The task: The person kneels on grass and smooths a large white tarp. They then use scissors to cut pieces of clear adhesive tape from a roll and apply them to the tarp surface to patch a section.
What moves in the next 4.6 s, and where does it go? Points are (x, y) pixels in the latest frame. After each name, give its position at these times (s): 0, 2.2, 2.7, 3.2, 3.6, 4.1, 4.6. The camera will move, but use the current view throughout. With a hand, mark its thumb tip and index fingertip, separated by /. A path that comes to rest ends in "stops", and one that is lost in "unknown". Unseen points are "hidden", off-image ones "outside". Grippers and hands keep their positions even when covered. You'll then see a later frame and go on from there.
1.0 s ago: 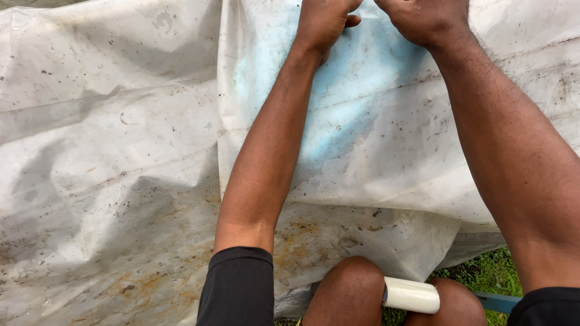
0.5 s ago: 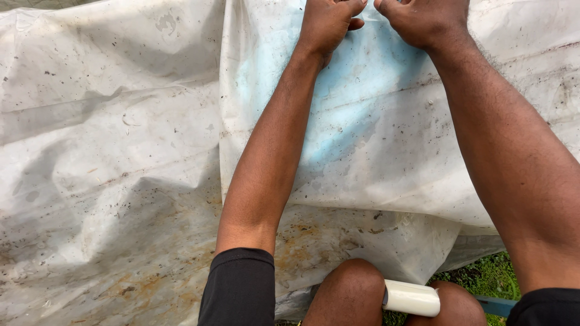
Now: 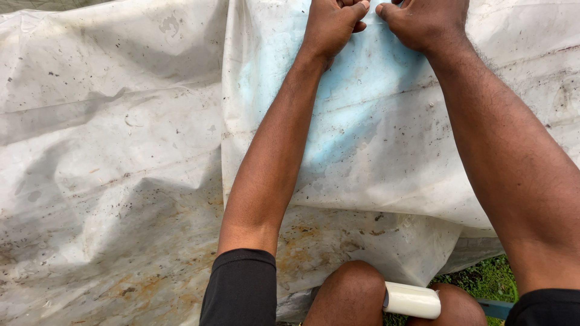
right hand: (376, 5)/(391, 1) (381, 6)/(374, 10) (383, 8)/outside unknown

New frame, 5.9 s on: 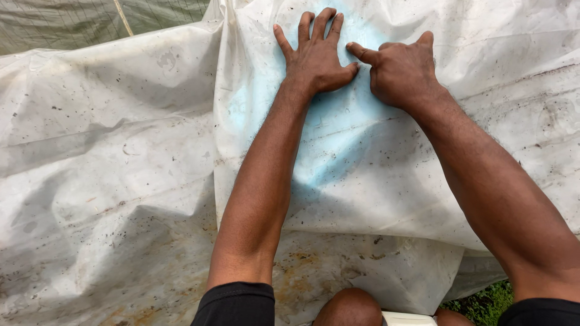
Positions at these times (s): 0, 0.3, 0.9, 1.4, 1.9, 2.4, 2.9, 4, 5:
left hand: (353, 72)/(339, 13) (357, 74)/(340, 13) (360, 78)/(344, 14) (351, 49)/(350, 19) (352, 58)/(350, 24) (340, 64)/(343, 15) (338, 62)/(340, 6) (370, 113)/(376, 100) outside/(311, 300)
right hand: (381, 58)/(352, 49) (376, 57)/(353, 51) (373, 39)/(345, 20) (391, 51)/(361, 41) (393, 55)/(366, 50) (395, 74)/(366, 67) (379, 37)/(349, 36) outside outside

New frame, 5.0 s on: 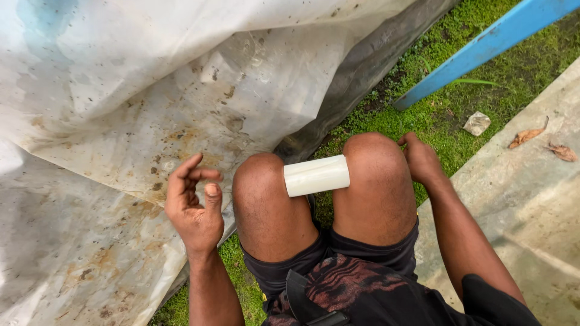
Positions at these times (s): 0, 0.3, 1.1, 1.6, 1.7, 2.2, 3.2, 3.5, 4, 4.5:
roll of clear adhesive tape: (316, 176) (316, 176) (320, 181) (322, 181) (321, 181) (322, 180) (332, 189) (334, 185) (335, 183) (332, 178)
pink-handled scissors: hidden hidden hidden hidden hidden (451, 151) (473, 137) (464, 126) (465, 127) (451, 104)
left hand: (216, 184)/(197, 160) (286, 218)/(260, 146) (304, 213)/(305, 139) (307, 212)/(313, 138) (307, 207)/(313, 137) (311, 207)/(310, 142) (314, 216)/(321, 148) (317, 205)/(326, 144) (318, 206)/(327, 147) (317, 178)/(316, 157)
right hand: (393, 154)/(400, 143) (398, 177)/(404, 165) (399, 172)/(405, 173) (409, 188)/(398, 178) (409, 183)/(399, 174) (444, 163)/(433, 155) (446, 151)/(450, 136) (432, 146)/(439, 131) (433, 145)/(439, 126) (430, 145)/(427, 97)

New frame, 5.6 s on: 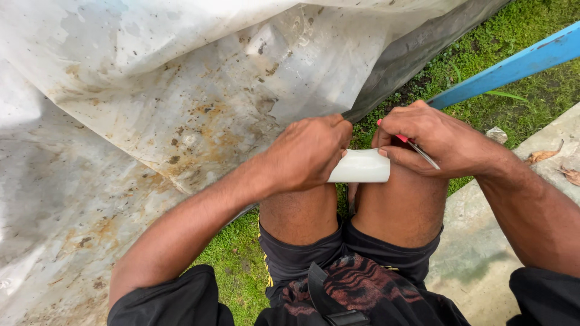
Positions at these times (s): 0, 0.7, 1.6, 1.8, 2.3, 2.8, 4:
pink-handled scissors: (408, 142) (420, 170) (417, 126) (415, 123) (416, 123) (441, 94) (313, 119)
left hand: (345, 151)/(338, 142) (338, 174)/(331, 169) (345, 144)/(366, 117) (338, 137)/(361, 137) (334, 135)/(372, 147) (332, 140)/(373, 146) (357, 170)/(360, 167)
right hand: (386, 157)/(383, 147) (398, 179)/(396, 166) (383, 140)/(388, 130) (385, 141)/(389, 128) (384, 139)/(385, 129) (458, 125)/(435, 80) (351, 151)/(323, 133)

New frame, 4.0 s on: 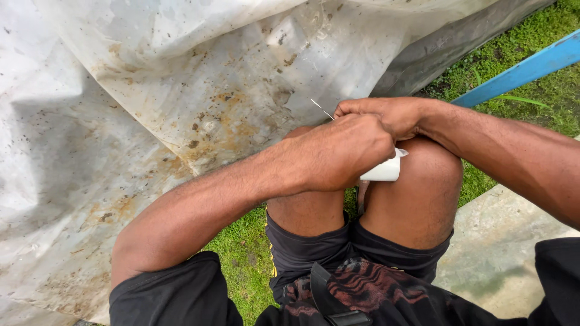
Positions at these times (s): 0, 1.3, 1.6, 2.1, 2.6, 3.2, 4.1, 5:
pink-handled scissors: (330, 115) (394, 125) (449, 88) (434, 132) (424, 134) (424, 132) (417, 131) (401, 130)
left hand: (369, 164)/(373, 161) (348, 124)/(402, 132) (354, 118)/(398, 122) (350, 121)/(391, 121) (350, 120)/(391, 120) (351, 120)/(392, 121) stops
right hand: (365, 148)/(338, 130) (389, 136)/(360, 112) (450, 121)/(450, 95) (449, 167)/(442, 138) (439, 167)/(431, 141) (440, 153)/(431, 139) (434, 155)/(423, 139) (413, 151)/(387, 106)

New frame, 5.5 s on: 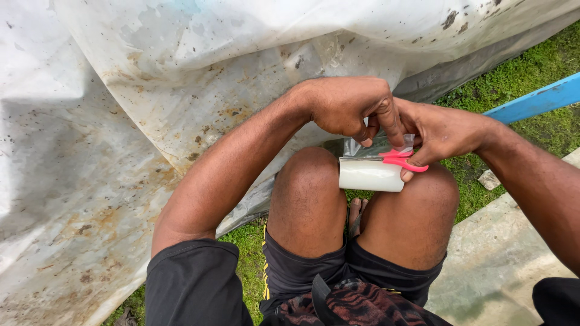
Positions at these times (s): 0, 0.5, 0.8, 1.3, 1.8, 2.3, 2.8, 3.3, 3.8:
pink-handled scissors: (386, 158) (369, 158) (388, 142) (409, 92) (401, 88) (398, 92) stops
piece of clear tape: (379, 145) (391, 138) (396, 78) (363, 75) (365, 82) (367, 86) (366, 86) stops
left hand: (360, 144)/(404, 146) (373, 141)/(416, 135) (379, 92)/(415, 48) (338, 81)/(370, 6) (348, 92)/(374, 10) (349, 95)/(377, 9) (347, 97)/(376, 10) (353, 99)/(383, 10) (345, 101)/(375, 70)
right hand: (404, 178)/(366, 122) (390, 174)/(367, 147) (400, 166)/(383, 131) (423, 128)/(400, 86) (415, 126)/(388, 92) (419, 130)/(387, 98) (413, 130)/(395, 105) (410, 129)/(396, 106) (408, 126)/(394, 104)

